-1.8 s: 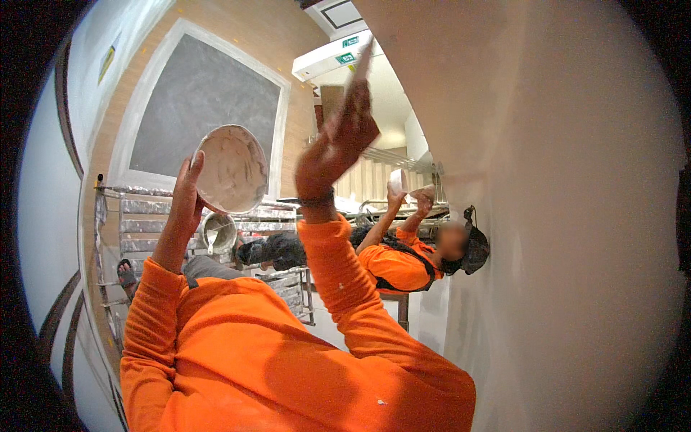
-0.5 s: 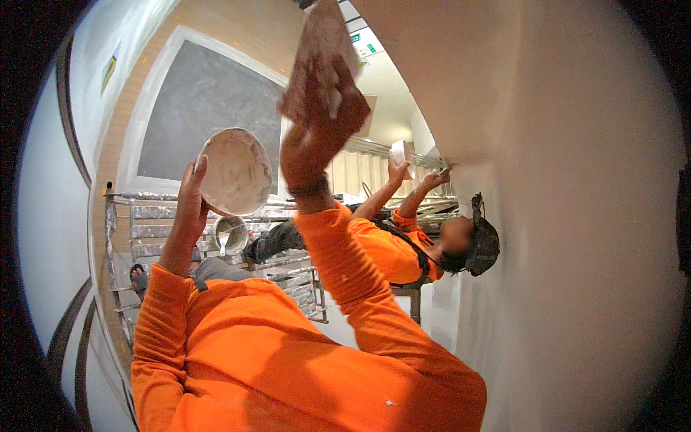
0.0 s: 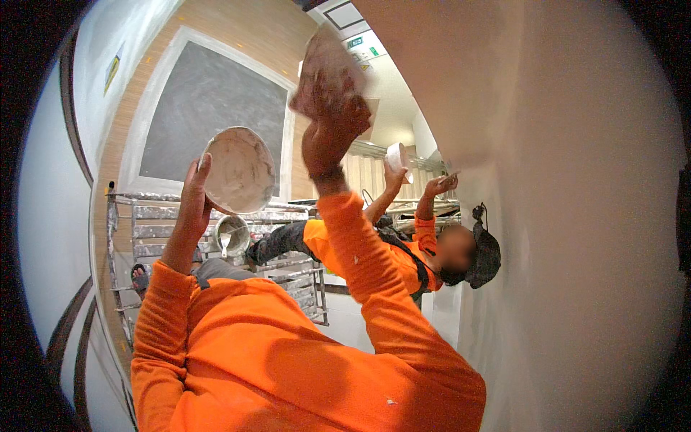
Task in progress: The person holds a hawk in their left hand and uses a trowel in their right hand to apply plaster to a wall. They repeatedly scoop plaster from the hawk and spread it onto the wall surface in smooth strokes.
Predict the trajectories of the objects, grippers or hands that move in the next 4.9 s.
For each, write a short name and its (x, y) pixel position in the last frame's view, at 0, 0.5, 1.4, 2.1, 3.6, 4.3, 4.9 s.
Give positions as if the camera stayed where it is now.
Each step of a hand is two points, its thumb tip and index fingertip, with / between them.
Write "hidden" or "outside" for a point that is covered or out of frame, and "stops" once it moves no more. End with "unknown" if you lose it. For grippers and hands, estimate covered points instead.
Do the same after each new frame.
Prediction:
round plaster bowl: (238, 171) (227, 165) (236, 171) (230, 159) (197, 164) (200, 118) (192, 135)
flat plaster scraper (trowel): (327, 73) (425, 84) (315, 92) (424, 73) (414, 65) outside (432, 132)
left hand: (203, 156)/(214, 155) (190, 153)/(202, 151) (201, 158)/(212, 157) (194, 148)/(206, 145) (159, 162)/(169, 155) (154, 114)/(174, 107) (150, 134)/(167, 125)
right hand: (319, 111)/(320, 83) (398, 83)/(432, 86) (312, 124)/(314, 96) (390, 67)/(440, 73) (393, 53)/(435, 55) (293, 4)/outside (433, 130)/(451, 131)

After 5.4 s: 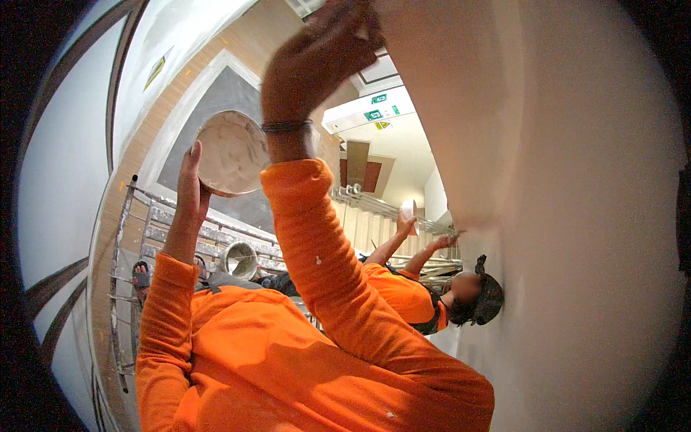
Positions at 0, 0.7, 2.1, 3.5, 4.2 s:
round plaster bowl: (231, 153) (246, 172) (265, 196) (208, 215) (202, 207)
flat plaster scraper (trowel): (351, 16) (433, 147) (385, 196) (348, 122) (311, 103)
left hand: (195, 145)/(206, 141) (212, 162)/(223, 160) (240, 183)/(243, 185) (174, 213)/(182, 214) (170, 218)/(178, 210)
right hand: (326, 19)/outside (411, 167)/(428, 149) (392, 205)/(393, 198) (349, 118)/(357, 105) (328, 127)/(333, 110)

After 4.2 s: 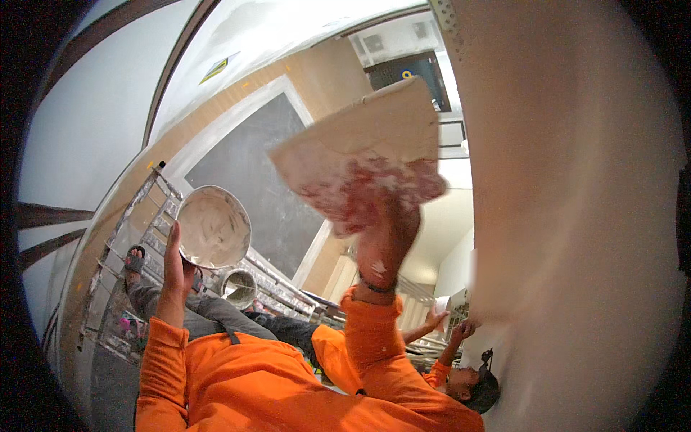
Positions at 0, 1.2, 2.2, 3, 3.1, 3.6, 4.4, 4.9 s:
round plaster bowl: (213, 227) (307, 134) (273, 109) (248, 160) (247, 161) (261, 109) (321, 30) outside
flat plaster scraper (trowel): (362, 157) (510, 114) (325, 105) (267, 212) (270, 210) (356, 135) (403, 41) (410, 3)
left hand: (175, 225)/(188, 219) (266, 113)/(282, 113) (236, 103)/(249, 90) (232, 147)/(233, 138) (236, 152)/(234, 143) (226, 95)/(234, 85) (294, 1)/(302, 9) outside
right hand: (375, 191)/(384, 172) (480, 139)/(506, 85) (332, 161)/(298, 120) (273, 212)/(256, 195) (286, 202)/(266, 183) (370, 155)/(377, 121) (383, 87)/(367, 44) (382, 38)/outside

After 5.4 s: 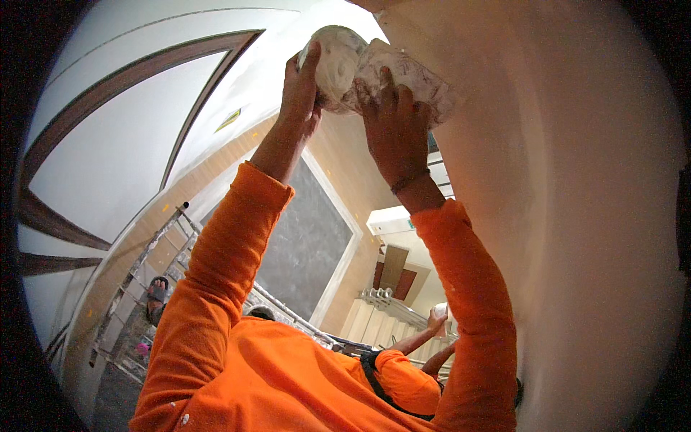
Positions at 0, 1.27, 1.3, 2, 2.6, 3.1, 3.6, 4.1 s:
round plaster bowl: (335, 68) (356, 76) (358, 76) (358, 74) (367, 70) (368, 73) (370, 72) (376, 84)
flat plaster scraper (trowel): (399, 82) (442, 51) (444, 52) (452, 51) (446, 66) (440, 31) (439, 30) (474, 86)
left hand: (312, 48)/(316, 51) (321, 53)/(334, 55) (318, 53)/(335, 55) (327, 49)/(346, 52) (337, 44)/(342, 48) (333, 49)/(352, 50) (344, 45)/(349, 46) (355, 64)/(351, 61)
right hand: (377, 111)/(366, 83) (450, 71)/(429, 52) (451, 75)/(430, 55) (458, 59)/(436, 42) (451, 80)/(428, 62) (446, 53)/(420, 30) (449, 46)/(425, 27) (480, 103)/(449, 79)

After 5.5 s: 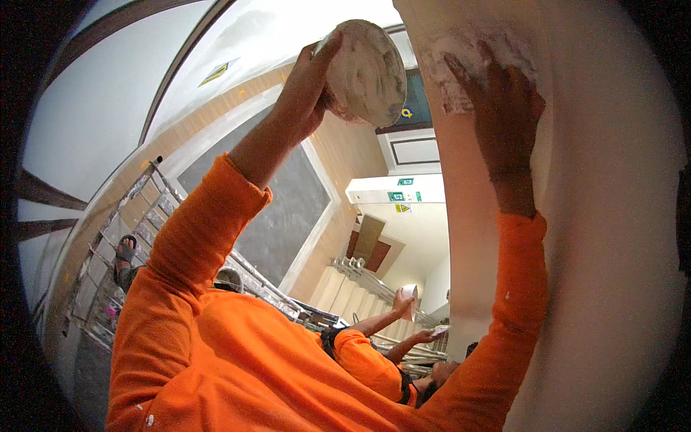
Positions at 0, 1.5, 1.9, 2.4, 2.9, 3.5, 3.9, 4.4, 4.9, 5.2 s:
round plaster bowl: (364, 73) (384, 87) (376, 101) (380, 109) (378, 116) (377, 128) (370, 133) (298, 136) (178, 190) (170, 199)
flat plaster scraper (trowel): (477, 65) (504, 131) (482, 57) (489, 114) (484, 90) (491, 161) (490, 166) (381, 141) outside (367, 21)
left hand: (343, 48)/(354, 43) (364, 57)/(362, 53) (348, 68)/(363, 68) (362, 76)/(362, 75) (360, 85)/(358, 83) (353, 95)/(369, 101) (346, 101)/(362, 106) (261, 116)/(275, 113) (137, 194)/(150, 188) (129, 206)/(142, 197)
right hand: (476, 86)/(462, 59) (501, 139)/(505, 115) (495, 73)/(481, 46) (486, 133)/(484, 104) (490, 103)/(480, 72) (490, 179)/(488, 151) (488, 185)/(485, 154) (378, 179)/(392, 157) (332, 16)/(329, 7) (361, 41)/(357, 28)

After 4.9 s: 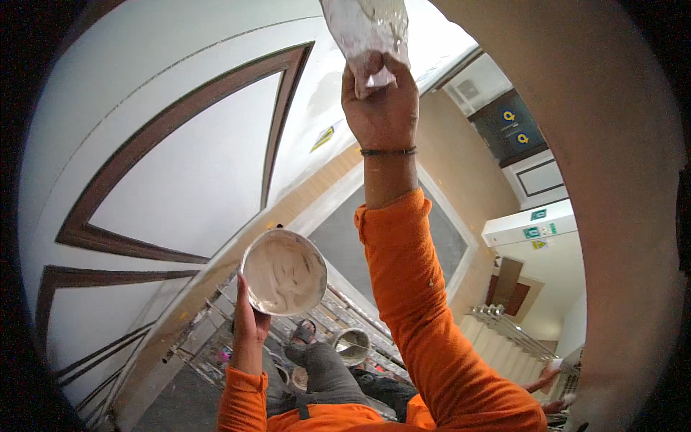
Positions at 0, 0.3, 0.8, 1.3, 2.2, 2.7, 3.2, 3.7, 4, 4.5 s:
round plaster bowl: (284, 272) (275, 281) (308, 281) (301, 243) (288, 228) (322, 254) (388, 235) (478, 273) (508, 292) (478, 308)
flat plaster scraper (trowel): (369, 35) (426, 53) (515, 207) (337, 280) (327, 238) (346, 283) (427, 273) (549, 270) (576, 287) (569, 291)
left hand: (237, 278)/(255, 268) (229, 288)/(247, 276) (262, 287)/(278, 276) (258, 265)/(279, 244) (252, 228)/(257, 216) (297, 245)/(298, 241) (350, 238)/(379, 238) (462, 266)/(462, 260) (491, 278)/(489, 274) (460, 295)/(460, 292)
right hand: (383, 62)/(375, 52) (432, 81)/(420, 66) (493, 237)/(501, 219) (350, 307)/(337, 291) (359, 253)/(336, 240) (360, 270)/(347, 272) (449, 298)/(442, 274) (551, 314)/(555, 285) (583, 321)/(587, 290) (566, 324)/(572, 302)

